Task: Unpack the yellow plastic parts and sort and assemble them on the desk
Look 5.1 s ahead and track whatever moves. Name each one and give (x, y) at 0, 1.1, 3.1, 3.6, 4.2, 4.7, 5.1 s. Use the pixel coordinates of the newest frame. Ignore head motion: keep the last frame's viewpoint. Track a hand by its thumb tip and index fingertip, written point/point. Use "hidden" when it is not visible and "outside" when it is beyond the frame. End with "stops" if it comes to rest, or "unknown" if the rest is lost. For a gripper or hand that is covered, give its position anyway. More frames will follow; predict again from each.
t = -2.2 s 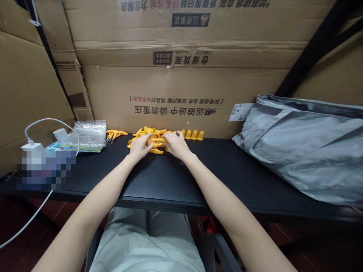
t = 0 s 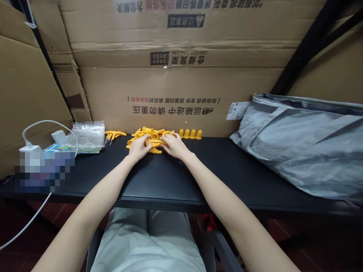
yellow T-handle corkscrew: (150, 141) (145, 140) (115, 128) (113, 133) stops
yellow plastic corkscrew sheath: (161, 142) (174, 135) (181, 135) stops
left hand: (150, 144)/(150, 137) (148, 142)/(147, 138) (118, 136)/(118, 128) (118, 140)/(122, 137) (125, 140)/(125, 138) (129, 130)/(132, 129) (139, 137)/(143, 134)
right hand: (162, 144)/(159, 141) (173, 137)/(173, 134) (181, 145)/(179, 142) unknown

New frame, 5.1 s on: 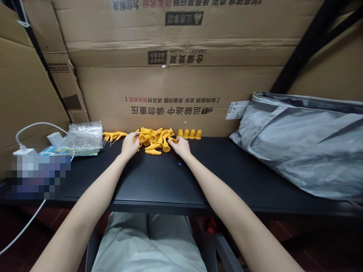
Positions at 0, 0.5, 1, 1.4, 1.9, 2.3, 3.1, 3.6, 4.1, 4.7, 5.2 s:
yellow T-handle corkscrew: (168, 134) (166, 129) (147, 136) (150, 139) (150, 139) (150, 140) (150, 141) (150, 141) (149, 141) (142, 140) (139, 131)
yellow plastic corkscrew sheath: (174, 140) (175, 135) (158, 139) (159, 141) (160, 140) (160, 142) (160, 142) (160, 142) (167, 139) (195, 140) (193, 140)
left hand: (137, 138)/(142, 136) (144, 143)/(149, 136) (142, 138)/(144, 128) (145, 140)/(149, 133) (146, 142)/(149, 135) (147, 143)/(150, 134) (147, 143)/(149, 135) (148, 144)/(150, 136) (148, 144)/(149, 138) (145, 143)/(144, 138) (141, 138)/(141, 136)
right hand: (169, 140)/(173, 142) (173, 137)/(172, 131) (157, 142)/(155, 138) (158, 144)/(158, 142) (160, 142)/(159, 138) (161, 144)/(159, 141) (159, 144)/(156, 140) (161, 145)/(159, 141) (166, 141)/(163, 139) (195, 142)/(198, 140) (191, 144)/(189, 146)

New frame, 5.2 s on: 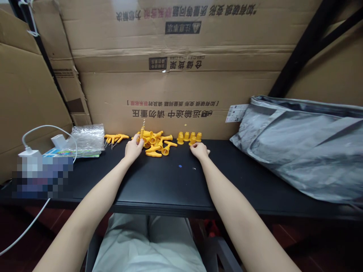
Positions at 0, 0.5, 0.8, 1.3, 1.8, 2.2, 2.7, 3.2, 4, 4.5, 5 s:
yellow T-handle corkscrew: (141, 134) (132, 136) (127, 133) (119, 124) (115, 131) (116, 134) hidden hidden hidden hidden hidden
yellow plastic corkscrew sheath: (193, 142) (187, 139) stops
yellow T-handle corkscrew: hidden hidden hidden hidden hidden hidden hidden (140, 139) (148, 140) stops
left hand: (142, 140)/(142, 138) (140, 140)/(136, 131) (138, 140)/(134, 129) (124, 137)/(125, 131) (117, 143)/(120, 134) (120, 143)/(121, 140) (123, 129)/(125, 125) (140, 139)/(144, 134) (144, 143)/(148, 133) (148, 145)/(147, 137) (148, 146)/(147, 139)
right hand: (192, 147)/(190, 148) (187, 147)/(185, 144) (187, 147)/(184, 144) (187, 147)/(184, 144) (187, 147)/(184, 145) (186, 144)/(184, 143) (163, 145)/(162, 149) (167, 141)/(166, 143) (159, 147)/(155, 140) (163, 143)/(160, 140) (165, 144)/(160, 141)

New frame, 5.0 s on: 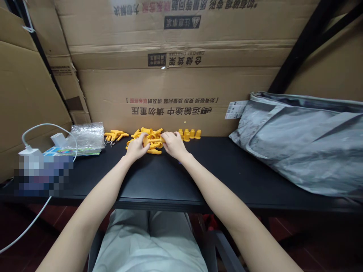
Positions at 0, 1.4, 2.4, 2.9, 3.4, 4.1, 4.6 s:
yellow T-handle corkscrew: (147, 140) (141, 133) (123, 129) (115, 128) (120, 133) (121, 133) hidden
yellow plastic corkscrew sheath: (161, 140) (193, 138) stops
left hand: (148, 144)/(147, 136) (142, 138)/(142, 135) (127, 137)/(127, 129) (120, 141)/(119, 130) (120, 142)/(123, 134) (126, 144)/(126, 141) (129, 136)/(131, 134)
right hand: (164, 142)/(160, 139) (193, 145)/(191, 144) (191, 144)/(189, 142) (188, 143)/(189, 141) (188, 144)/(189, 141) (183, 141)/(181, 140) (165, 147)/(157, 143)

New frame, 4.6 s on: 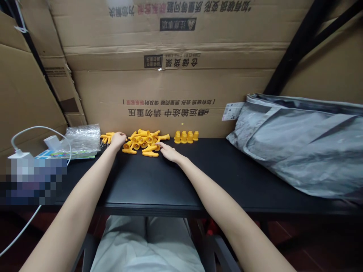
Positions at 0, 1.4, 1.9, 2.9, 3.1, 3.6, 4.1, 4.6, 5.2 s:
yellow T-handle corkscrew: hidden (140, 143) (142, 143) (144, 146) (145, 146) (145, 146) (144, 146) (143, 143) (134, 139)
yellow plastic corkscrew sheath: hidden (150, 146) (153, 144) (156, 145) (156, 145) (156, 146) (155, 145) (166, 139) (197, 141)
left hand: (126, 138)/(128, 136) (141, 144)/(145, 140) (141, 144)/(143, 141) (146, 147)/(147, 144) (145, 148)/(146, 144) (145, 148)/(146, 145) (145, 148)/(146, 144) (142, 146)/(143, 143) (135, 144)/(136, 141)
right hand: (162, 149)/(154, 145) (156, 145)/(146, 145) (154, 147)/(152, 144) (158, 147)/(156, 144) (156, 147)/(154, 143) (157, 149)/(155, 146) (157, 147)/(153, 144) (166, 141)/(165, 138) (195, 144)/(199, 140)

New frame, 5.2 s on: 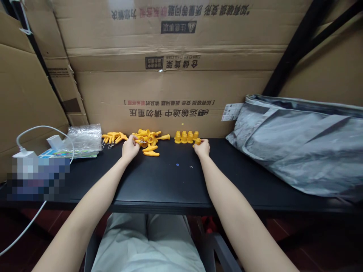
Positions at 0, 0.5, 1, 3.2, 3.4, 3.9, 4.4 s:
yellow T-handle corkscrew: (135, 139) (125, 132) (119, 130) hidden (115, 134) stops
yellow corkscrew with sheath: hidden hidden (133, 149) (133, 149) (133, 149) (131, 147) (145, 126)
left hand: (136, 144)/(138, 141) (131, 135)/(129, 133) (124, 139)/(122, 132) unknown
right hand: (195, 144)/(199, 140) (196, 147)/(194, 145) (192, 147)/(192, 144) (190, 147)/(189, 146) (186, 144)/(184, 143) (180, 142)/(177, 142) (162, 135)/(157, 138)

